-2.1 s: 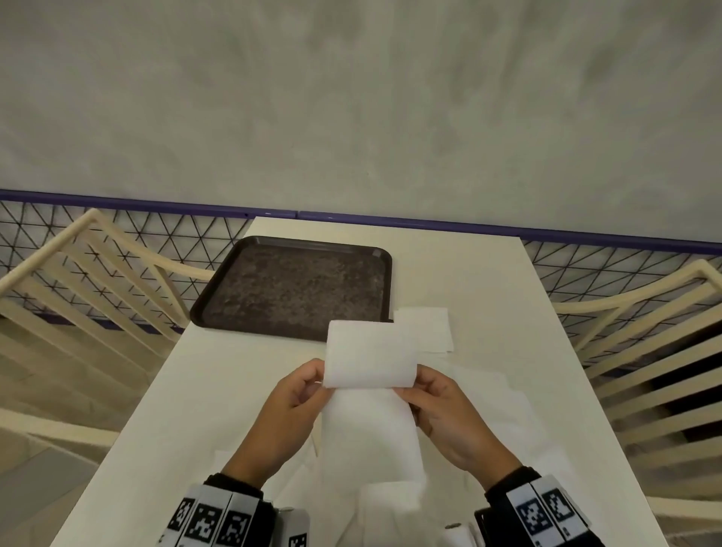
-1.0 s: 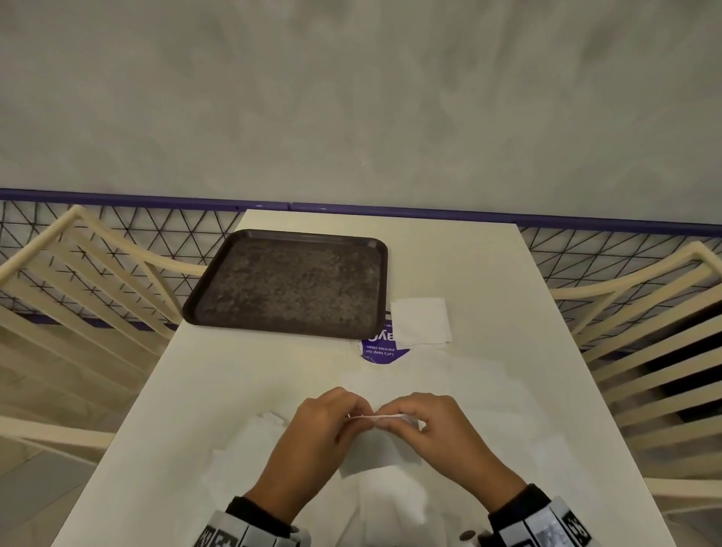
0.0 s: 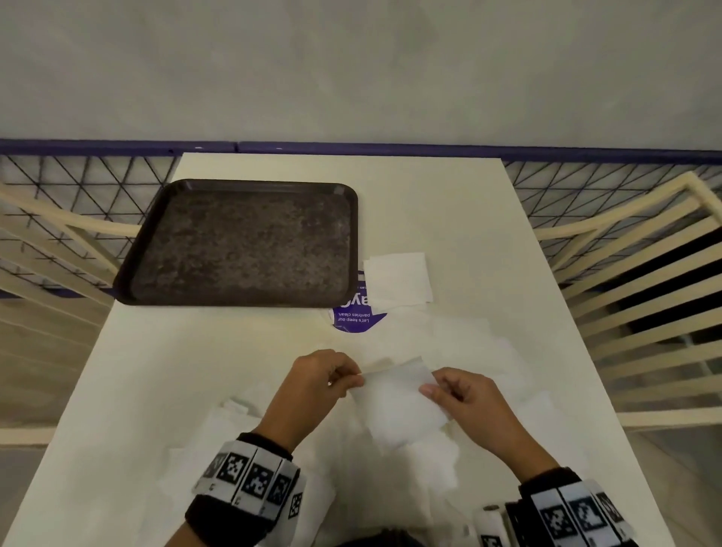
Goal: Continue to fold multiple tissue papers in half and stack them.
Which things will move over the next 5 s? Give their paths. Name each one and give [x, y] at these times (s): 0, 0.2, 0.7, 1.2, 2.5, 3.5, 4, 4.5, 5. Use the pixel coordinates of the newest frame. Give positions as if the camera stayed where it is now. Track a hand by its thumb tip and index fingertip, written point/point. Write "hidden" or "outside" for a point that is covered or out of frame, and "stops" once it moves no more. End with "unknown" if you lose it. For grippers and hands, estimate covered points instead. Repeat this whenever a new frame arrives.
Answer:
white tissue paper: [399, 401] [425, 364] [401, 268] [394, 271] [401, 278] [401, 278] [401, 278] [401, 278] hidden
white tissue paper: hidden hidden [368, 385] [353, 382] [368, 399] [374, 448] [382, 443] [402, 357] [402, 264]
left hand: [363, 377]/[360, 376] [376, 367]/[369, 346] [367, 365]/[353, 349] [340, 368]/[334, 364] [326, 384]/[337, 381] [373, 418]/[379, 428] [357, 405]/[363, 401] [366, 332]/[367, 326] [373, 349]/[357, 316]
right hand: [421, 388]/[432, 409] [453, 358]/[470, 381] [420, 269]/[428, 280] [389, 288]/[397, 279] [399, 378]/[379, 370] [369, 415]/[364, 409] [405, 415]/[407, 392] [425, 362]/[429, 363] [422, 270]/[424, 274]

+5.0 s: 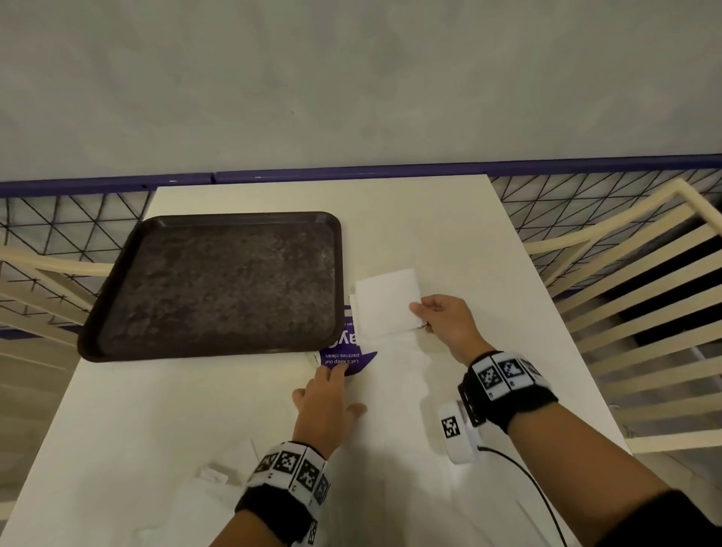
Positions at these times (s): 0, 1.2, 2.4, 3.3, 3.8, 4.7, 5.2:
white tissue paper: [388, 301] [388, 317] [388, 317] [388, 317] [388, 317] [388, 317] hidden
white tissue paper: hidden [364, 467] outside outside [401, 470] [408, 393] [386, 311]
left hand: [363, 395]/[344, 358] [330, 419]/[336, 420] [329, 496]/[340, 518] [350, 509]/[349, 496] [330, 417]/[336, 413] [355, 417]/[350, 399] [311, 428]/[308, 429]
right hand: [411, 304]/[414, 308] [384, 427]/[370, 421] [406, 502]/[385, 507] [413, 480]/[412, 484] [424, 454]/[457, 473] [428, 383]/[455, 401] [403, 304]/[407, 308]

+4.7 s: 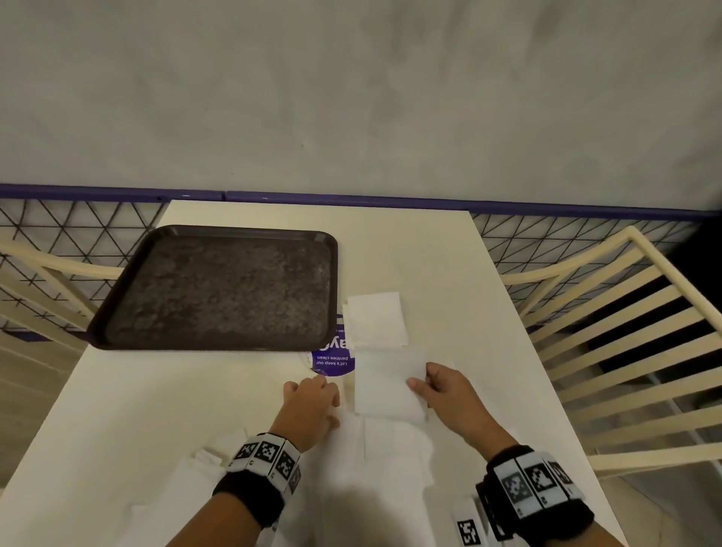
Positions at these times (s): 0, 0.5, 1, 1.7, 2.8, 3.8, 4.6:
white tissue paper: [390, 383] [374, 318] stops
white tissue paper: hidden [315, 433] [299, 440] [321, 453] [343, 431] [339, 485] [332, 479]
left hand: [341, 412]/[337, 396] [303, 412]/[300, 414] [282, 414]/[282, 417] [250, 449]/[251, 447] [317, 426]/[331, 417] [342, 463]/[341, 449] [304, 450]/[307, 446]
right hand: [408, 379]/[431, 395] [389, 314]/[392, 318] [325, 384]/[320, 366] [356, 412]/[356, 426] [368, 412]/[354, 400] [342, 446]/[336, 440] [358, 454]/[384, 465]

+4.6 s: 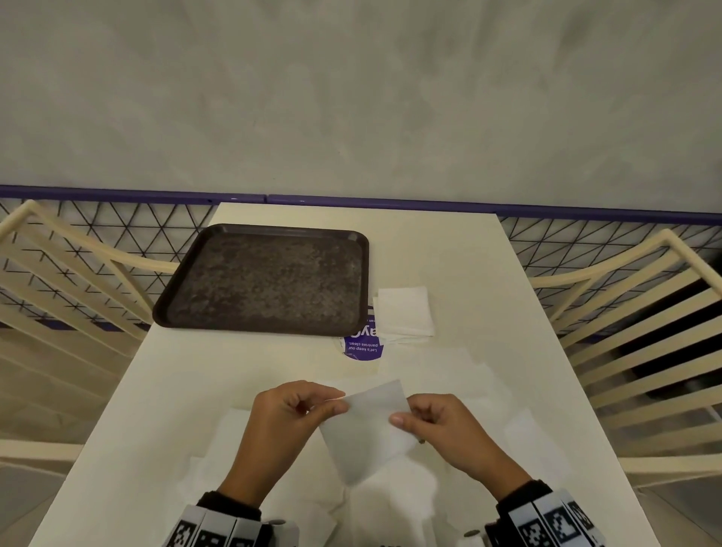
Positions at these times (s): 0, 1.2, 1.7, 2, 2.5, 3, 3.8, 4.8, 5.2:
white tissue paper: [368, 431] [403, 308] [405, 310] [405, 310] [405, 310] [405, 310] [405, 310] hidden hidden
white tissue paper: hidden [308, 458] [316, 371] [349, 372] [376, 439] [376, 447] [368, 435] [405, 301] [401, 305]
left hand: [343, 407]/[347, 401] [293, 454]/[297, 458] [303, 367]/[306, 373] [324, 354]/[336, 348] [324, 388]/[349, 397] [347, 396]/[355, 400] [352, 419]/[359, 413] [232, 493]/[214, 463] [235, 507]/[211, 472]
right hand: [390, 417]/[412, 432] [418, 316]/[433, 312] [388, 336]/[370, 357] [370, 380]/[360, 372] [410, 394]/[390, 396] [430, 418]/[394, 412] [410, 402]/[409, 406] [419, 304]/[426, 314] [407, 314]/[429, 299]

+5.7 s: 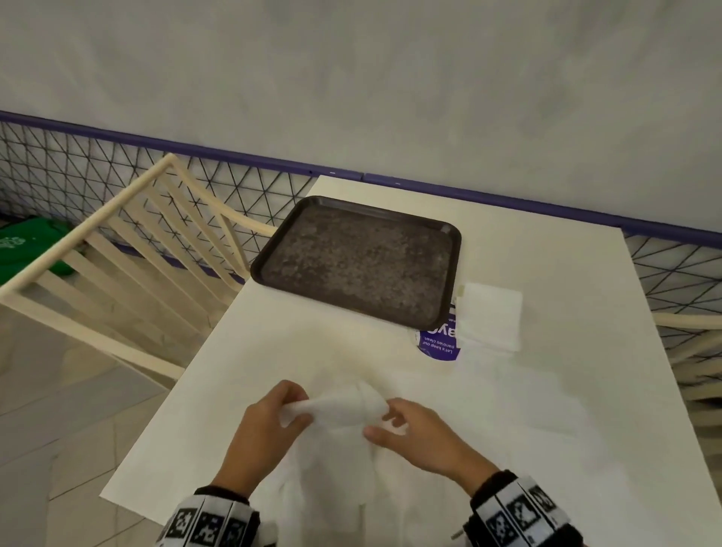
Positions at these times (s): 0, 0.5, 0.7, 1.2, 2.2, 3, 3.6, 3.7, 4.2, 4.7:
white tissue paper: [336, 423] [362, 439] [408, 428] [374, 424] [437, 411] [431, 460] [424, 452] [422, 448] [417, 423] [472, 356]
left hand: [312, 418]/[306, 409] [327, 407]/[320, 365] [327, 410]/[322, 370] [332, 402]/[323, 352] [392, 378]/[411, 378] [422, 408]/[428, 415] [414, 411]/[412, 416] [401, 404]/[404, 421] [384, 390]/[387, 400] [338, 418]/[323, 397]
right hand: [361, 430]/[371, 413] [404, 414]/[404, 416] [418, 410]/[416, 408] [405, 412]/[440, 417] [466, 396]/[444, 384] [464, 434]/[460, 414] [442, 414]/[436, 413] [451, 414]/[446, 419] [437, 423]/[456, 435] [494, 364]/[509, 379]

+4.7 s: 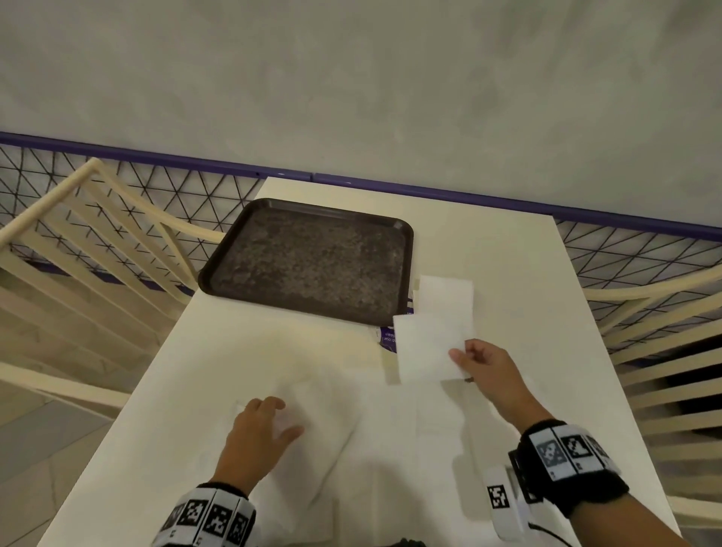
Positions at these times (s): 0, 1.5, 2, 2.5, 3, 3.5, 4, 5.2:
white tissue paper: [430, 347] [447, 307] [447, 307] [447, 307] [447, 307] [447, 307] [447, 307] hidden
white tissue paper: [307, 445] [365, 392] [382, 427] [377, 437] [369, 442] [353, 413] [369, 385] [446, 301]
white tissue paper: hidden hidden hidden hidden [296, 489] [296, 489] [296, 489] [304, 406]
left hand: [303, 426]/[287, 406] [339, 376]/[329, 392] [323, 388]/[354, 397] [369, 420]/[370, 423] [351, 422]/[359, 421] [335, 400]/[345, 395] [290, 390]/[297, 387] [287, 405]/[290, 412]
right hand: [451, 352]/[465, 365] [386, 379]/[374, 373] [426, 395]/[394, 396] [382, 417]/[380, 405] [385, 415]/[380, 421] [374, 415]/[381, 368] [392, 383]/[417, 399] [454, 314]/[468, 304]

